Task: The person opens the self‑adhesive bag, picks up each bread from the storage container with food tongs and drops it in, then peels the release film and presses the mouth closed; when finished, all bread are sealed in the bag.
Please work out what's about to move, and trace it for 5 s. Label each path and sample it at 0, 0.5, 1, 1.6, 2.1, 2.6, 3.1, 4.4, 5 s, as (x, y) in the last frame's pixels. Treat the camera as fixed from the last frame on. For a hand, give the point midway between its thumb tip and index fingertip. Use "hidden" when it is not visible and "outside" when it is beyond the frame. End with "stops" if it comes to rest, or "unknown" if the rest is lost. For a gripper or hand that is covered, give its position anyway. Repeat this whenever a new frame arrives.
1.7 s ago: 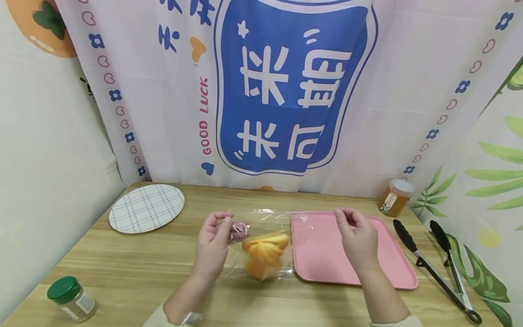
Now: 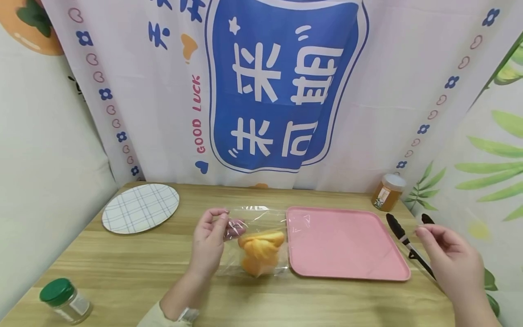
thin clear release film strip: (387, 255) hidden hidden hidden hidden hidden hidden (321, 304) (321, 304)
left hand: (221, 214) (222, 214) (221, 214) (221, 214) (222, 214) (213, 210) (222, 217) (217, 226) (224, 227)
right hand: (406, 228) (340, 263) (298, 288) (296, 283) (299, 234) (291, 220) (291, 220) (299, 226) (294, 227)

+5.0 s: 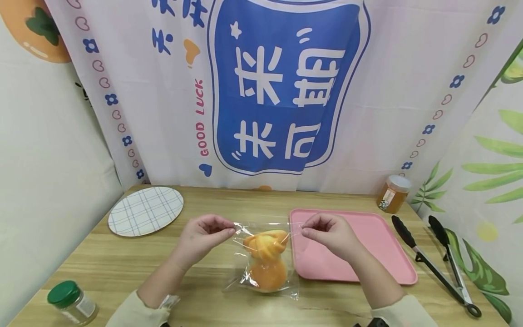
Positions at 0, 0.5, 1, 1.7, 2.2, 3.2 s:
clear plastic bag with two breads: (266, 259) (266, 258) (266, 257) (268, 260) (267, 260) (251, 257)
left hand: (227, 230) (226, 225) (237, 222) (248, 232) (244, 232) (222, 216)
right hand: (297, 230) (297, 225) (295, 227) (257, 232) (278, 237) (271, 220)

